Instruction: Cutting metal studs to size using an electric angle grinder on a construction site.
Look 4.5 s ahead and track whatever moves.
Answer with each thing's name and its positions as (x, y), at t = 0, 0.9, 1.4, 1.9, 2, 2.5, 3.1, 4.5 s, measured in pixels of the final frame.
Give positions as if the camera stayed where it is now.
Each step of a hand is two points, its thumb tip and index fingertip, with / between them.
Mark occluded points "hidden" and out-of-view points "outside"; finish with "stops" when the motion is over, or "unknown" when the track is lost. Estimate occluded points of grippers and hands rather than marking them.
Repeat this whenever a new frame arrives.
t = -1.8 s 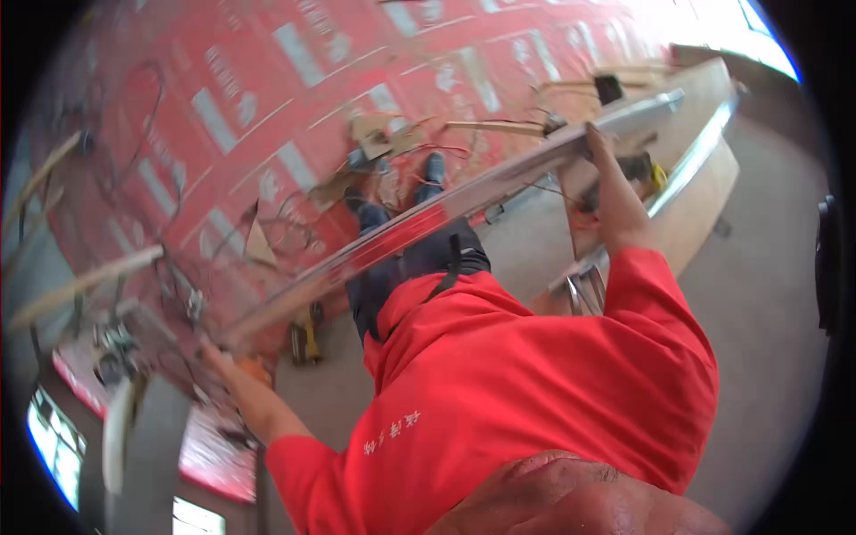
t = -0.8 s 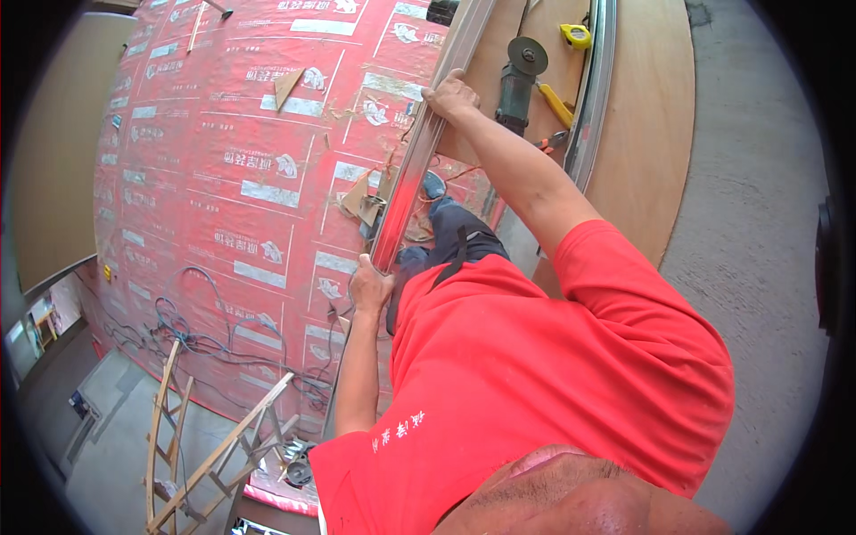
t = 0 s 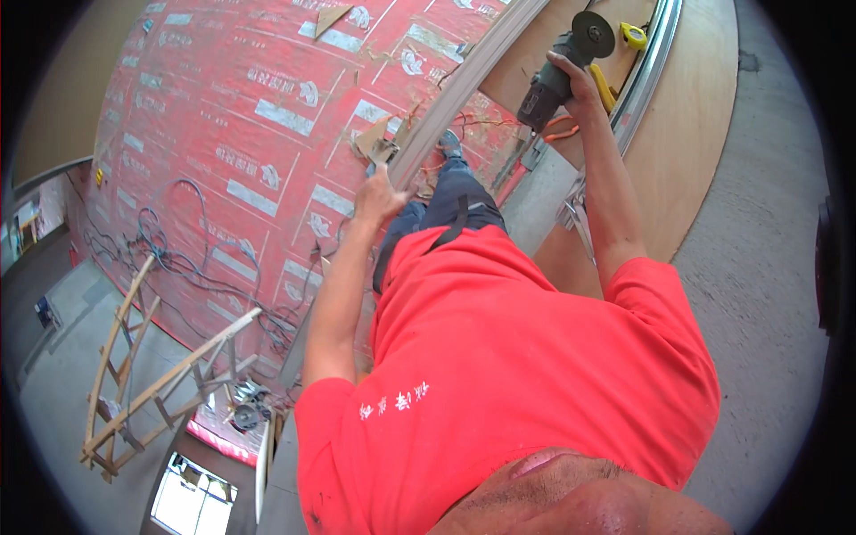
angle grinder: (559, 78) (507, 123) (512, 123) (516, 120) (518, 121) (571, 93) (564, 79) (554, 77)
long metal stud: (412, 154) (402, 202) (413, 169) (412, 171) (409, 170) (422, 140) (410, 146) (406, 152)
long metal stud: (416, 156) (406, 205) (416, 172) (416, 174) (412, 173) (426, 143) (414, 149) (410, 155)
left hand: (413, 188)/(386, 172) (455, 174)/(434, 163) (451, 173)/(436, 154) (455, 182)/(422, 157) (453, 185)/(422, 162) (412, 181)/(394, 161) (374, 207)/(362, 194) (374, 203)/(363, 194)
right hand: (550, 56)/(549, 58) (508, 93)/(513, 95) (514, 96)/(522, 98) (518, 92)/(526, 95) (521, 93)/(530, 96) (557, 81)/(565, 80) (555, 89)/(555, 69) (548, 89)/(549, 71)

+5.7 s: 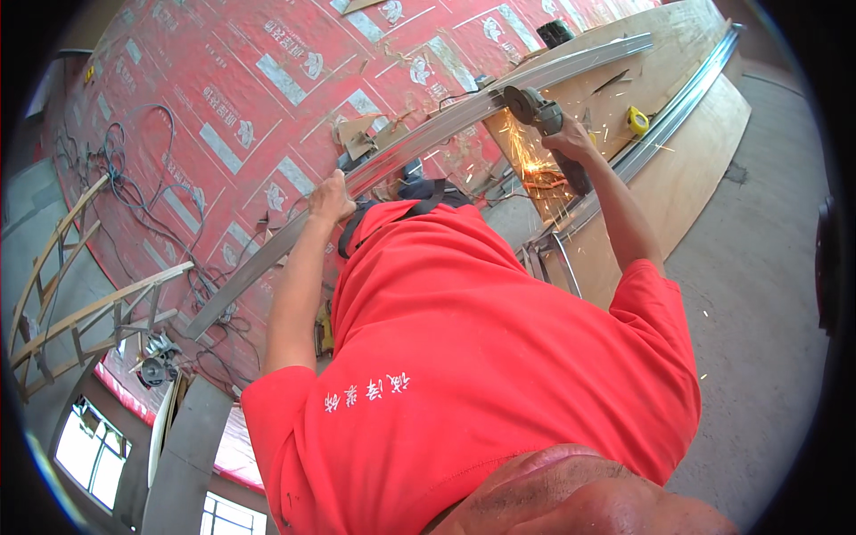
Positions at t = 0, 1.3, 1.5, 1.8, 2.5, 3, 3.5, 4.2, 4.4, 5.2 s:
angle grinder: (555, 134) (544, 113) (540, 105) (547, 111) (552, 121) (551, 122) (547, 105) (536, 91) (643, 23) (599, 143)
long metal stud: (395, 158) (392, 156) (390, 162) (393, 159) (394, 160) (393, 163) (391, 164) (382, 178) (381, 181) (378, 138)
long metal stud: (397, 162) (395, 160) (393, 166) (396, 163) (397, 164) (395, 167) (394, 168) (385, 180) (384, 183) (379, 143)
left hand: (343, 198)/(338, 183) (344, 194)/(338, 181) (346, 196)/(340, 183) (347, 196)/(341, 184) (347, 196)/(340, 183) (357, 193)/(341, 183) (351, 189)/(345, 183) (367, 192)/(361, 188) (363, 194)/(353, 184) (347, 169)/(340, 146)
right hand: (546, 142)/(548, 124) (534, 121)/(536, 108) (529, 113)/(536, 105) (535, 118)/(540, 111) (542, 130)/(547, 122) (543, 132)/(546, 122) (536, 113)/(546, 111) (553, 98)/(553, 96) (618, 1)/(609, 1) (604, 119)/(601, 122)

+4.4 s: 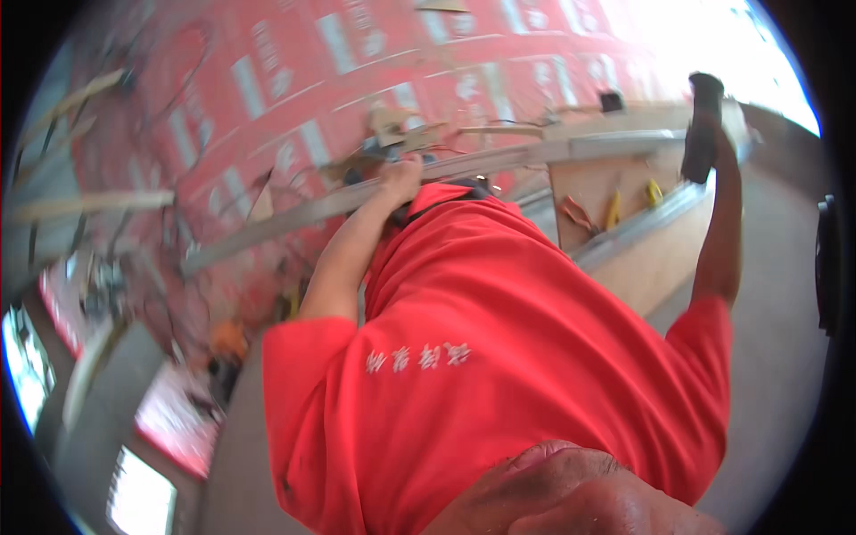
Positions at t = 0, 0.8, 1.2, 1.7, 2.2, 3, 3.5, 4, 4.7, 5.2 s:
angle grinder: (702, 128) (662, 221) (607, 206) (583, 193) (575, 194) (562, 188) (587, 210) (614, 229) (618, 227) (621, 236)
long metal stud: (435, 170) (471, 129) (483, 146) (481, 143) (495, 145) (489, 142) (494, 134) (531, 129) (540, 119) (541, 114)
long metal stud: (437, 173) (469, 132) (480, 149) (478, 146) (491, 147) (485, 144) (489, 135) (526, 131) (513, 144) (513, 144)
left hand: (413, 175)/(406, 163) (433, 143)/(429, 121) (490, 176)/(467, 154) (521, 179)/(481, 156) (507, 186)/(478, 148) (498, 178)/(465, 137) (475, 157)/(456, 135) (520, 139)/(520, 115) (534, 122)/(531, 119) (549, 116)/(528, 120)
right hand: (693, 106)/(684, 101) (654, 187)/(648, 189) (607, 176)/(603, 181) (582, 167)/(582, 173) (569, 162)/(568, 168) (556, 159)/(552, 168) (580, 183)/(576, 188) (602, 212)/(597, 214) (606, 213)/(600, 211) (611, 222)/(604, 219)

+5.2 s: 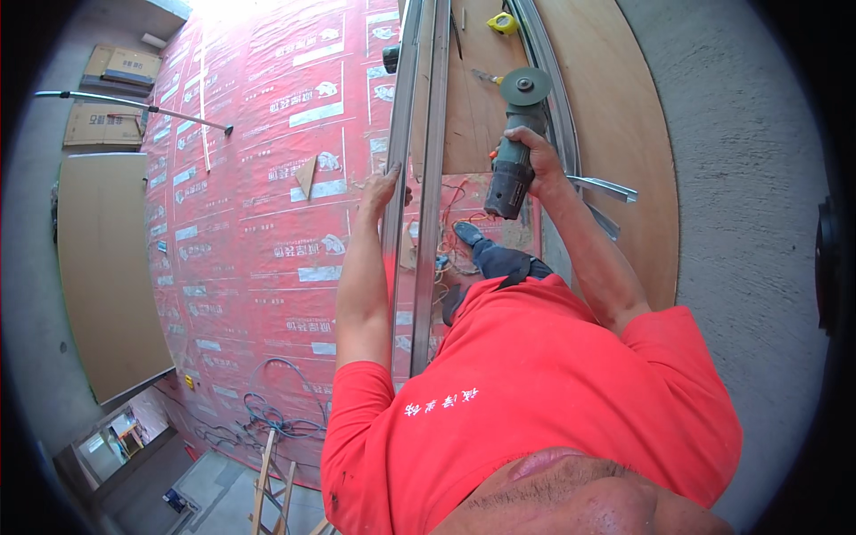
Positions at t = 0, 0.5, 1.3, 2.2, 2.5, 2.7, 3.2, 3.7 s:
angle grinder: (516, 147) (506, 138) (513, 137) (478, 108) stops
long metal stud: (396, 167) (403, 142) (408, 142) (390, 166) (372, 164) (370, 168) (369, 175) (300, 271)
left hand: (397, 161)/(402, 178) (412, 145)/(394, 151) (402, 157)/(382, 156) (383, 213)/(382, 220) (378, 248)/(367, 238) (376, 261)/(367, 246) (377, 366)/(362, 348) (335, 385)/(310, 359)
right hand: (509, 133)/(507, 136) (507, 131)/(503, 136) (509, 130)/(502, 136) (465, 106)/(472, 110) (458, 110)/(483, 107) (461, 107)/(491, 97) outside (269, 53)/(268, 74)

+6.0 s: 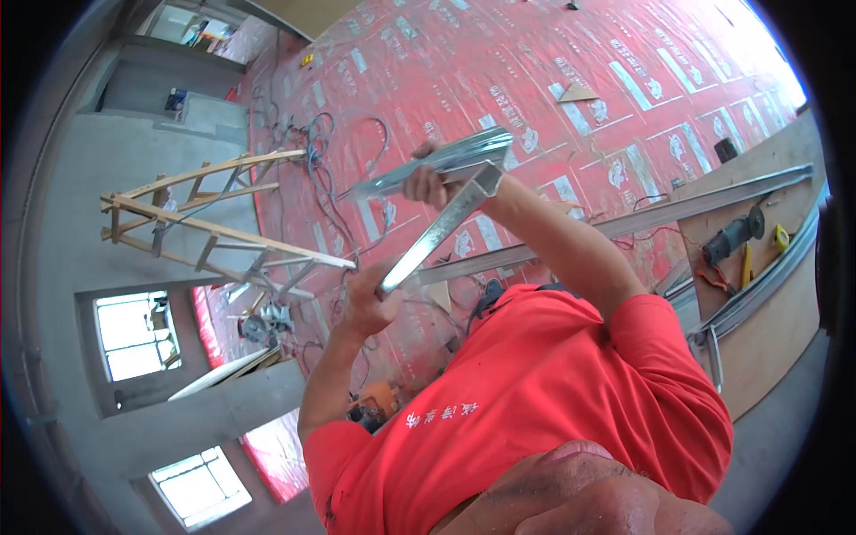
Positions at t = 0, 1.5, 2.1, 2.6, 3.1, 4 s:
long metal stud: (441, 230) (295, 335) (280, 326) (265, 307) (264, 255) (458, 359)
short metal stud piece: (435, 160) (322, 243) (258, 267) (394, 286) (517, 390) (469, 363)
left hand: (385, 291)/(397, 269) (290, 376)/(291, 367) (276, 354)/(275, 344) (269, 323)/(272, 319) (272, 269)/(273, 264) (419, 359)/(425, 339)
right hand: (423, 135)/(423, 154) (299, 218)/(304, 214) (245, 255)/(244, 269) (381, 271)/(394, 262) (444, 416)/(454, 425) (414, 358)/(434, 337)

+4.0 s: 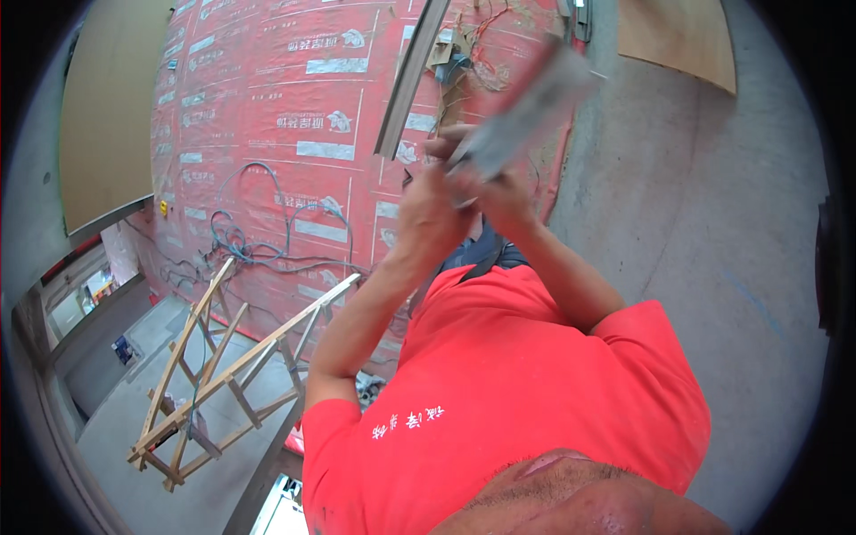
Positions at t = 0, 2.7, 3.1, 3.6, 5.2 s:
left hand: (474, 200)/(451, 168) (203, 260)/(202, 260) (155, 282)/(158, 281) (147, 293)/(148, 293) (109, 292)/(110, 292)
right hand: (463, 178)/(452, 142) (121, 194)/(123, 192) (133, 190)/(134, 188) (118, 242)/(120, 240) (93, 254)/(94, 252)

